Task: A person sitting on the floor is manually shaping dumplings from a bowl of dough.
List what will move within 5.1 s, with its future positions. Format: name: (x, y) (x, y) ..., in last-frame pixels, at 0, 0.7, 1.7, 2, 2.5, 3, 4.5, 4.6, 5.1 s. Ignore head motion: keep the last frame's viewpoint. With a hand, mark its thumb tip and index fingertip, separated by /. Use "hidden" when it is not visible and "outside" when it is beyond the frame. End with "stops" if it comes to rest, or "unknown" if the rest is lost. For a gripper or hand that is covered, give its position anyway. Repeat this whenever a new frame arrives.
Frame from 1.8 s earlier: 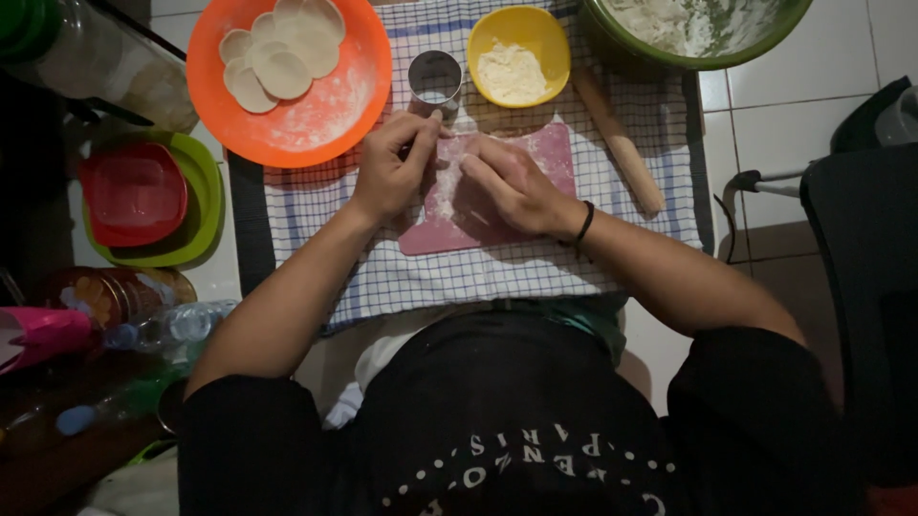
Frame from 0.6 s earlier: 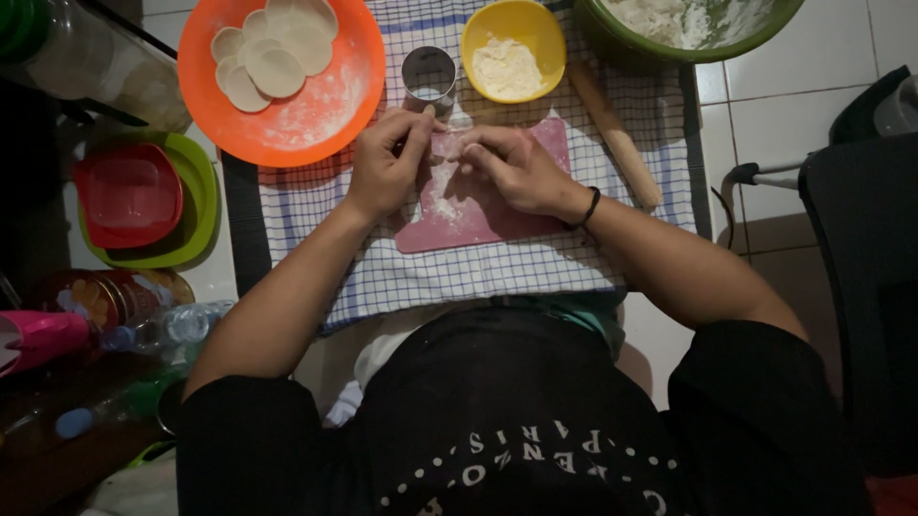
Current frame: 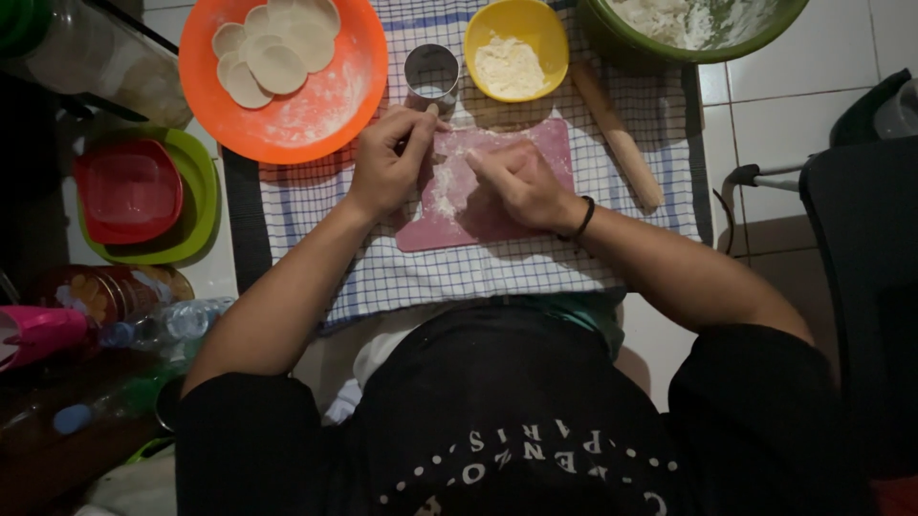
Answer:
right hand: (473, 158)/(497, 203) (461, 162)/(445, 153) (468, 157)/(450, 152) (451, 174)/(444, 151) (454, 176)/(450, 160) (465, 157)/(459, 171) (465, 160)/(462, 171) (471, 154)/(482, 185) (465, 154)/(446, 143)

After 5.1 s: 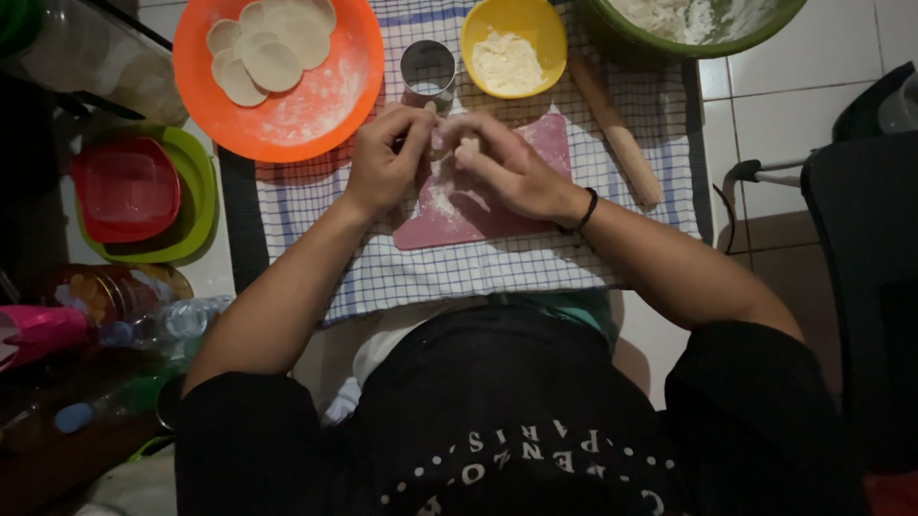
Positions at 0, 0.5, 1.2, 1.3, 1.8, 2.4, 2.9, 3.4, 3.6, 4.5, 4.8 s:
small piece of white dough: (469, 145) (470, 152) (472, 153) (472, 154) (473, 154) hidden hidden (459, 164) (470, 157) stops
right hand: (460, 152)/(442, 141) (460, 147)/(435, 134) (476, 138)/(507, 194) (477, 137)/(497, 186) (450, 171)/(445, 155) (461, 163)/(456, 167) (462, 152)/(487, 200) (443, 185)/(436, 151) (454, 164)/(445, 154) (456, 167)/(444, 162) (444, 180)/(436, 152)

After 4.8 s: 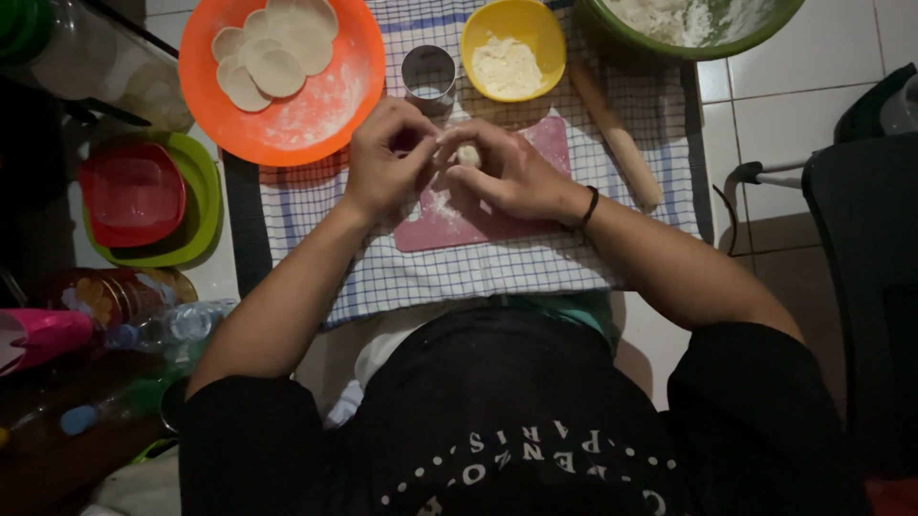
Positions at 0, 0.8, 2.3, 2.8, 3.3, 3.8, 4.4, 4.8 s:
small piece of white dough: (468, 155) (467, 162) (468, 159) (448, 169) (469, 152) (473, 172) (477, 187) (472, 177)
right hand: (444, 180)/(436, 153) (463, 159)/(473, 190) (448, 181)/(444, 156) (449, 182)/(434, 152) (458, 158)/(440, 152) (451, 177)/(447, 179) (451, 193)/(461, 205) (455, 178)/(473, 205)

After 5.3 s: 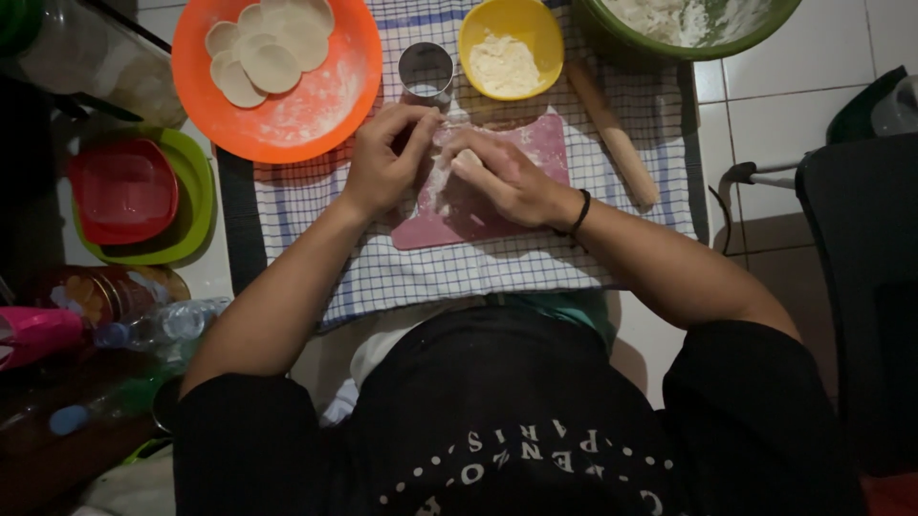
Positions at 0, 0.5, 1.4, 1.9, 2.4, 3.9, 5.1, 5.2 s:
right hand: (458, 162)/(445, 166) (446, 184)/(438, 167) (455, 166)/(443, 163) (452, 150)/(438, 151) (456, 153)/(436, 138) (455, 149)/(442, 147) (454, 158)/(439, 156) (456, 156)/(444, 161)

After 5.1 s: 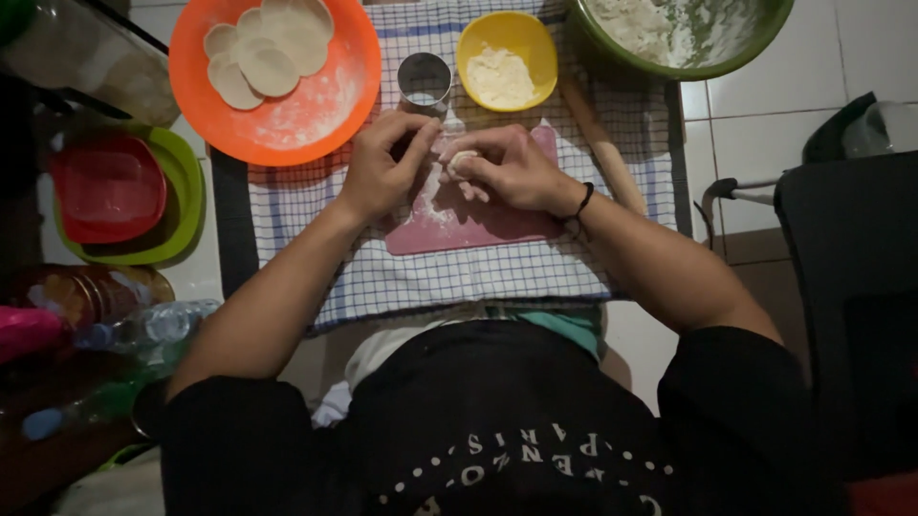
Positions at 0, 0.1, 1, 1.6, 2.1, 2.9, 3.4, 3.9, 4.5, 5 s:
left hand: (434, 130)/(440, 128) (434, 128)/(439, 128) (435, 129)/(443, 128) (436, 131)/(444, 129) (428, 126)/(442, 130) (429, 127)/(442, 129) (450, 150)/(445, 149) (449, 150)/(446, 148) (453, 157)/(449, 151) (445, 149)/(440, 150)
right hand: (452, 167)/(438, 164) (454, 165)/(442, 169) (455, 164)/(438, 146) (454, 158)/(437, 144) (457, 173)/(433, 154) (457, 159)/(442, 138) (453, 166)/(451, 146) (454, 166)/(451, 145) (458, 164)/(451, 142) (467, 137)/(449, 135)

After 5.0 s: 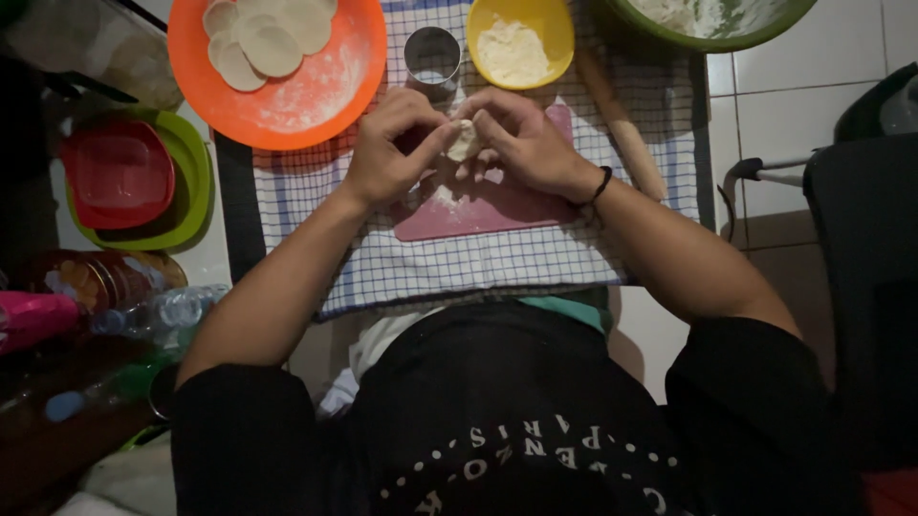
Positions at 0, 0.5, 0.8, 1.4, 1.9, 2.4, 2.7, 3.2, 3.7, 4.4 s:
small piece of white dough: (462, 140) (460, 140) (463, 139) (474, 142) (468, 129) (465, 139) (461, 128) (460, 130) (482, 124) (510, 66)
left hand: (453, 131)/(447, 133) (448, 135)/(452, 131) (442, 125)/(450, 128) (443, 123)/(446, 124) (462, 152)/(464, 111) (458, 150)/(455, 122) (450, 141)/(448, 110) (450, 137)/(448, 114) (450, 140)/(447, 119) (451, 126)/(453, 117)
right hand: (475, 119)/(457, 117) (472, 138)/(445, 112) (474, 137)/(445, 115) (467, 146)/(448, 140) (467, 133)/(458, 125) (479, 117)/(455, 123) (486, 112)/(454, 117) (474, 139)/(452, 113) (490, 132)/(467, 103) (524, 60)/(521, 54)

